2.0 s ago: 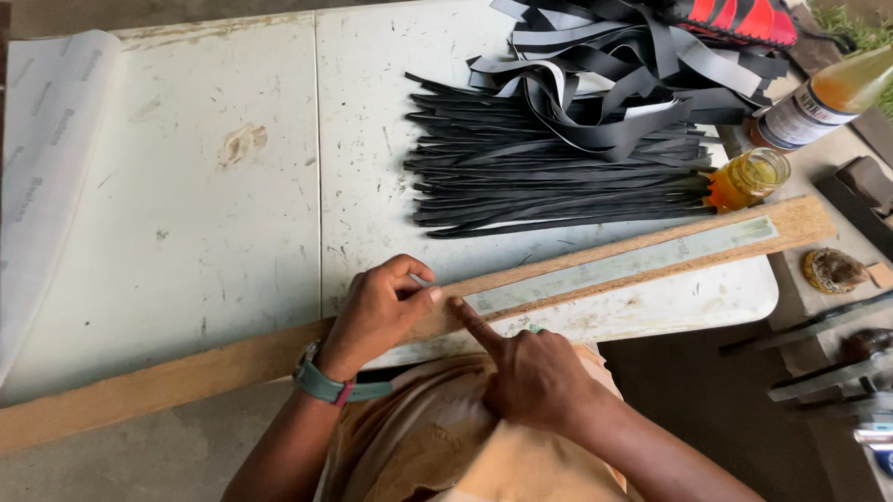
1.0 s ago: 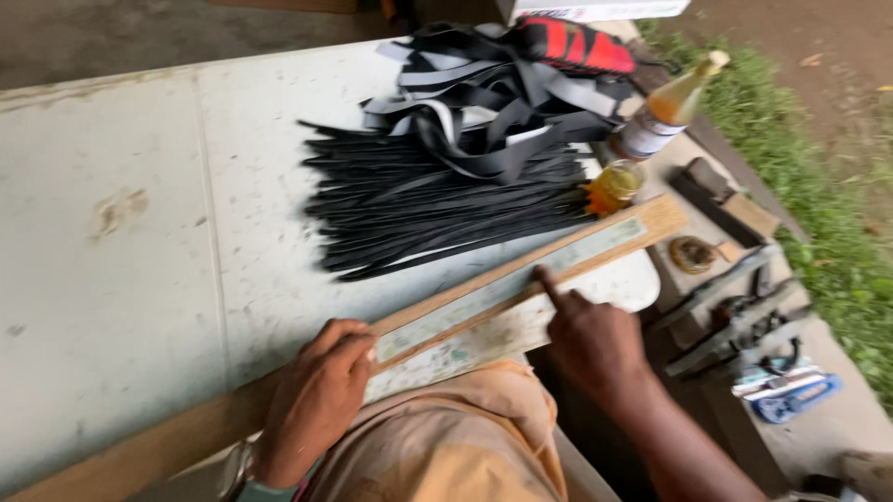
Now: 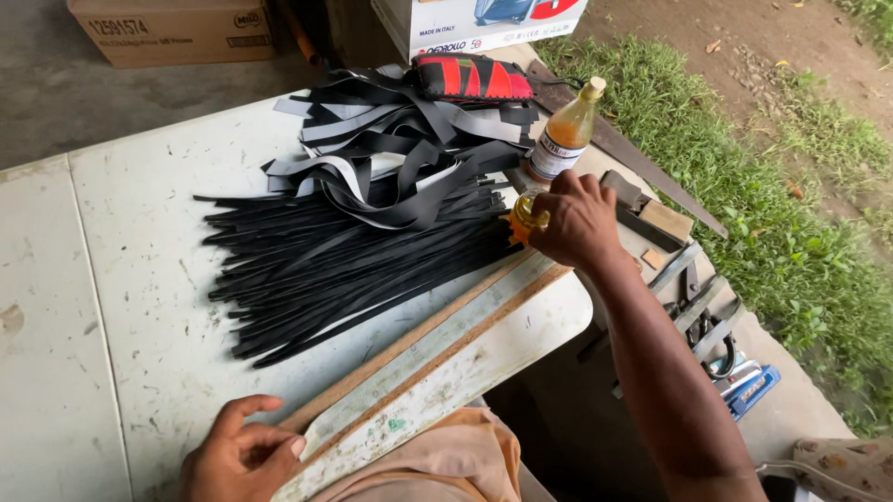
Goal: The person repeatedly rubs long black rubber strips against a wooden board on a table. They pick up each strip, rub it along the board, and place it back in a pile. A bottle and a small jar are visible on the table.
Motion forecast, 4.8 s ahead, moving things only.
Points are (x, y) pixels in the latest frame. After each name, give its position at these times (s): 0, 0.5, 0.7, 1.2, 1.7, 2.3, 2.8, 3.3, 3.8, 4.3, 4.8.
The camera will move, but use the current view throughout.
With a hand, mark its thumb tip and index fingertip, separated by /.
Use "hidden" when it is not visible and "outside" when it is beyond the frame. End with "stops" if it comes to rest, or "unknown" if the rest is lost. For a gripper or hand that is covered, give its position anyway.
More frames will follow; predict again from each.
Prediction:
long grey-backed rubber strip: (435, 342) (428, 347) (428, 339) (433, 338) (424, 343) (423, 345) (424, 333) (430, 338) (417, 346) stops
left hand: (296, 442)/(271, 414) (286, 432)/(265, 401) (288, 430)/(272, 395) (290, 431)/(270, 403) (281, 430)/(268, 396) (285, 429)/(268, 405) (279, 417)/(283, 388) (292, 419)/(282, 395) (277, 431)/(272, 397) (278, 432)/(258, 397) (255, 427)/(247, 404)
right hand: (538, 240)/(539, 219) (552, 247)/(561, 202) (561, 320)/(549, 250) (595, 270)/(571, 245) (538, 320)/(534, 245) (495, 360)/(473, 295) (543, 240)/(541, 201) (529, 236)/(534, 204) (534, 346)/(509, 269) (416, 447)/(373, 359) (342, 489)/(288, 417)

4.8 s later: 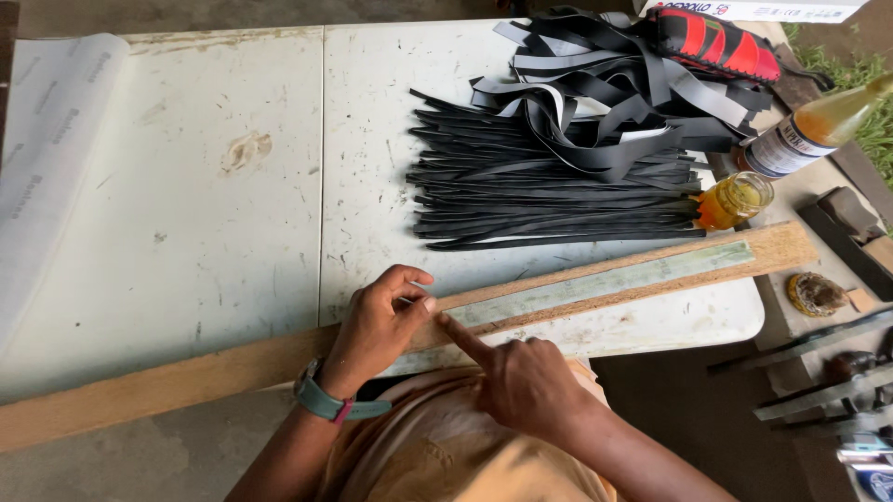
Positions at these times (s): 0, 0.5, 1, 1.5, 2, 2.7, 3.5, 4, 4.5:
long grey-backed rubber strip: (597, 284) (593, 284) (591, 287) (580, 281) (549, 294) (542, 293) (553, 290) stops
left hand: (433, 300)/(428, 281) (444, 320)/(446, 308) (446, 321)/(444, 309) (442, 322)/(437, 300) (404, 323)/(399, 290) (399, 314)/(392, 289) (404, 309)/(396, 282) stops
right hand: (482, 382)/(457, 304) (542, 356)/(508, 302) (588, 348)/(557, 298) (613, 344)/(591, 279) (718, 266)/(730, 232) (728, 272)/(735, 212) (604, 361)/(579, 290) (597, 334)/(579, 282) (595, 357)/(589, 321)

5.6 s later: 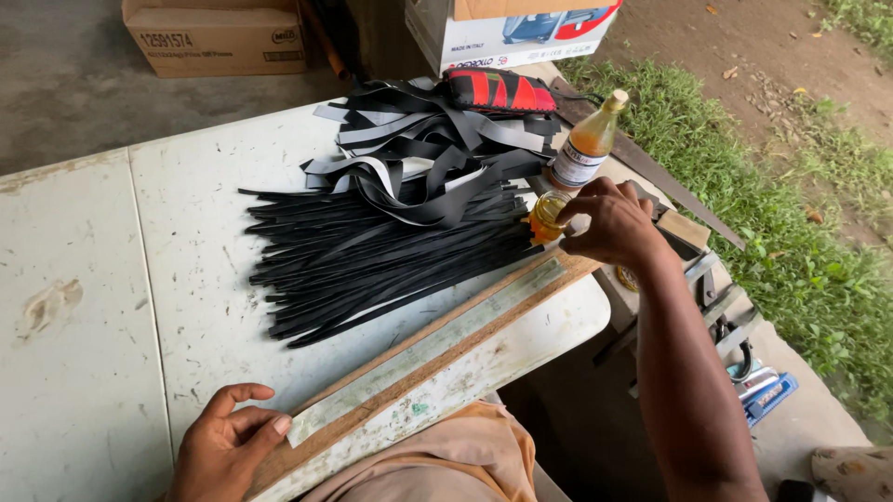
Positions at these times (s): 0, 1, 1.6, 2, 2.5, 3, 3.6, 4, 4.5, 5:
long grey-backed rubber strip: (427, 349) (425, 344) (201, 407) (229, 417) stops
long grey-backed rubber strip: hidden hidden hidden hidden hidden (495, 206) (538, 250) (483, 284) (482, 325) (464, 331)
left hand: (288, 418)/(273, 397) (278, 417)/(268, 388) (15, 470)/(7, 442) outside (220, 330)/(204, 298) (487, 185)/(491, 161) (521, 228)/(509, 230) (445, 282)/(437, 289) (367, 387)/(356, 381) (353, 395)/(348, 388)
right hand: (569, 250)/(564, 221) (467, 380)/(435, 329) (473, 378)/(458, 317) (477, 282)/(474, 227) (447, 183)/(434, 134) (520, 208)/(535, 98) (521, 261)/(575, 157) (620, 279)/(616, 231) (613, 247)/(629, 219) (594, 266)/(594, 227)

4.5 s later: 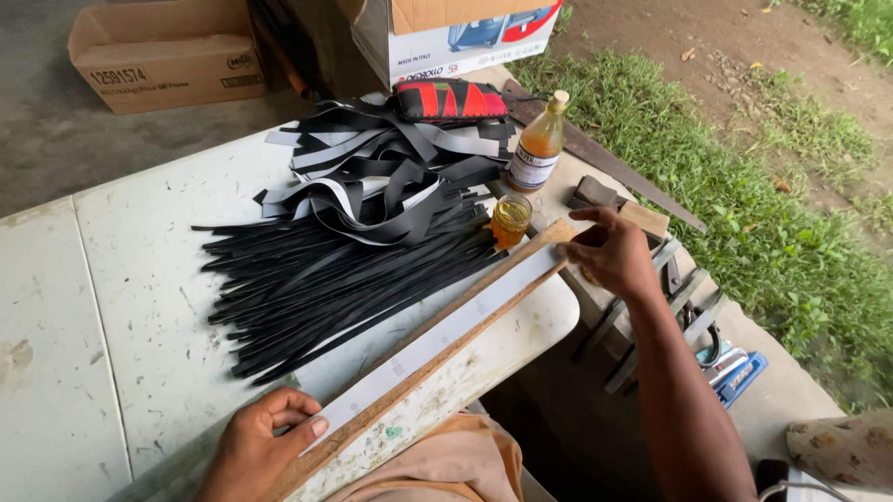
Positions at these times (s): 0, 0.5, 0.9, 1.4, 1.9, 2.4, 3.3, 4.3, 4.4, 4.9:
long grey-backed rubber strip: (438, 342) (421, 350) (410, 360) (413, 363) (450, 334) (452, 325) (443, 342) stops
left hand: (327, 419)/(317, 414) (314, 428)/(310, 421) (295, 444)/(300, 432) (296, 442)/(298, 434) (316, 421)/(303, 417) (330, 423)/(319, 414) (331, 422)/(312, 395) stops
right hand: (562, 248)/(576, 217) (545, 269)/(540, 230) (535, 274)/(524, 222) (546, 286)/(538, 227) (566, 248)/(584, 178) (572, 236)/(597, 180) (492, 254)/(495, 218) (577, 307)/(565, 243) (570, 309)/(569, 240) (520, 383)/(492, 300)

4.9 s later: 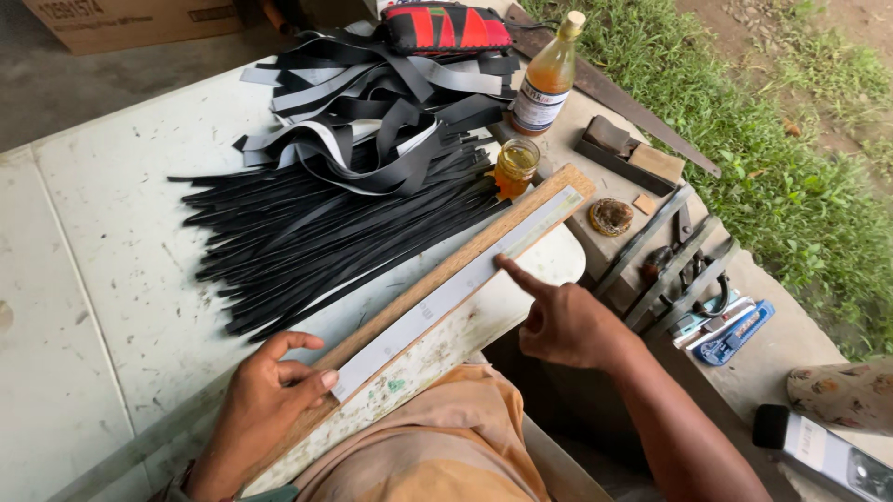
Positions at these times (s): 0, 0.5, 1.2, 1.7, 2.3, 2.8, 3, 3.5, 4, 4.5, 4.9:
long grey-backed rubber strip: (456, 290) (448, 296) (442, 293) (444, 292) (448, 294) (436, 292) (440, 279) (454, 295) (452, 293) stops
left hand: (336, 371)/(319, 349) (334, 369)/(321, 348) (333, 369)/(315, 347) (325, 376)/(305, 341) (323, 372)/(308, 339) (317, 370)/(307, 343) (316, 368)/(310, 342) (333, 379)/(321, 355) (334, 377)/(318, 352) (330, 372)/(313, 350) (323, 371)/(306, 345)
right hand: (530, 336)/(503, 252) (527, 199)/(527, 155) (553, 279)/(516, 199) (462, 394)/(437, 300) (400, 443)/(369, 348) (445, 367)/(432, 316) (525, 187)/(522, 137) (510, 203)/(507, 174) (589, 244)/(567, 190) (532, 299)/(505, 213) (529, 306)/(510, 237)

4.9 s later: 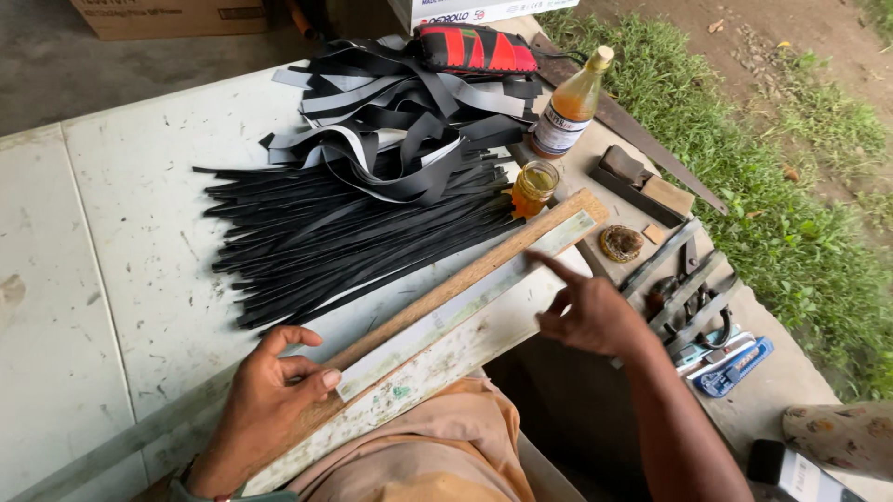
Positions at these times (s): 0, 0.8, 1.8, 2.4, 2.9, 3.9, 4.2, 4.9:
left hand: (335, 375)/(319, 347) (330, 377)/(324, 350) (330, 375)/(329, 349) (339, 374)/(324, 345) (326, 374)/(307, 343) (339, 387)/(329, 360) (335, 388)/(332, 373) (331, 388)/(322, 362)
right hand: (543, 325)/(528, 255) (515, 322)/(502, 259) (539, 251)/(542, 211) (532, 219)/(534, 187) (529, 363)/(495, 281) (439, 386)/(414, 302) (473, 360)/(455, 301) (553, 223)/(557, 199)

